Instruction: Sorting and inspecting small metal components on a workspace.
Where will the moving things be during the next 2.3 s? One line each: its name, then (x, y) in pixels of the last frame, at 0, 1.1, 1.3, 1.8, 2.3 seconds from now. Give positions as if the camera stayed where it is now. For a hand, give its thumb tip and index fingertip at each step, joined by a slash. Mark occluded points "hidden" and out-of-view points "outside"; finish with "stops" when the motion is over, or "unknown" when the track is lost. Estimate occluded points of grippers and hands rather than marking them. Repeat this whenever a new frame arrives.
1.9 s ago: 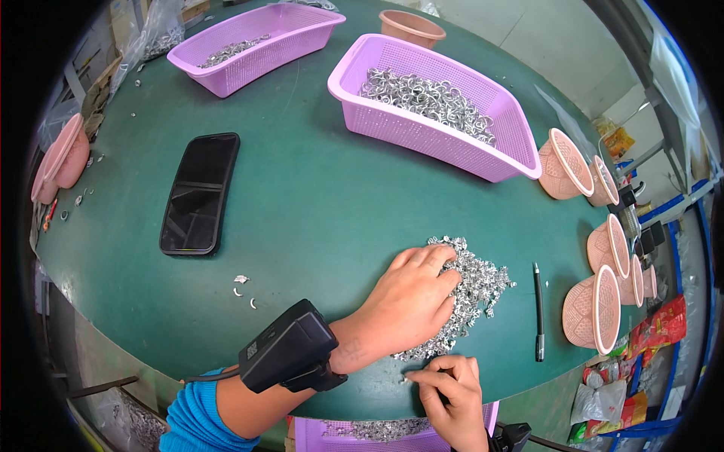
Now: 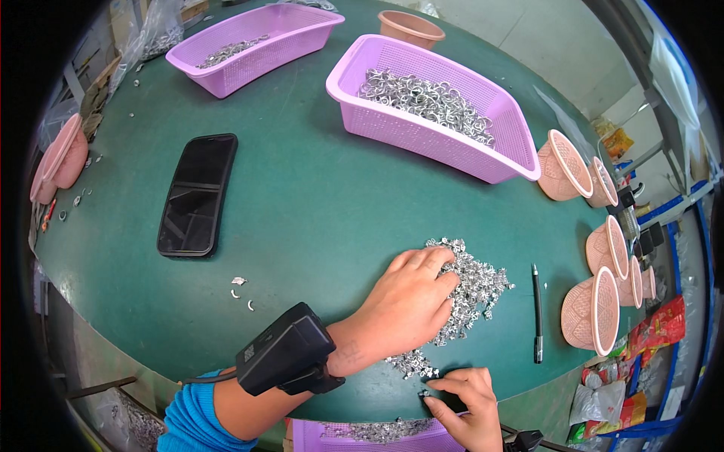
small silver metal component: (423, 393) (420, 404) (418, 404) (414, 416) hidden
right hand: (429, 401)/(434, 386) (436, 402)/(439, 393) (426, 412)/(430, 402) (426, 422)/(426, 412) (438, 389)/(444, 382)

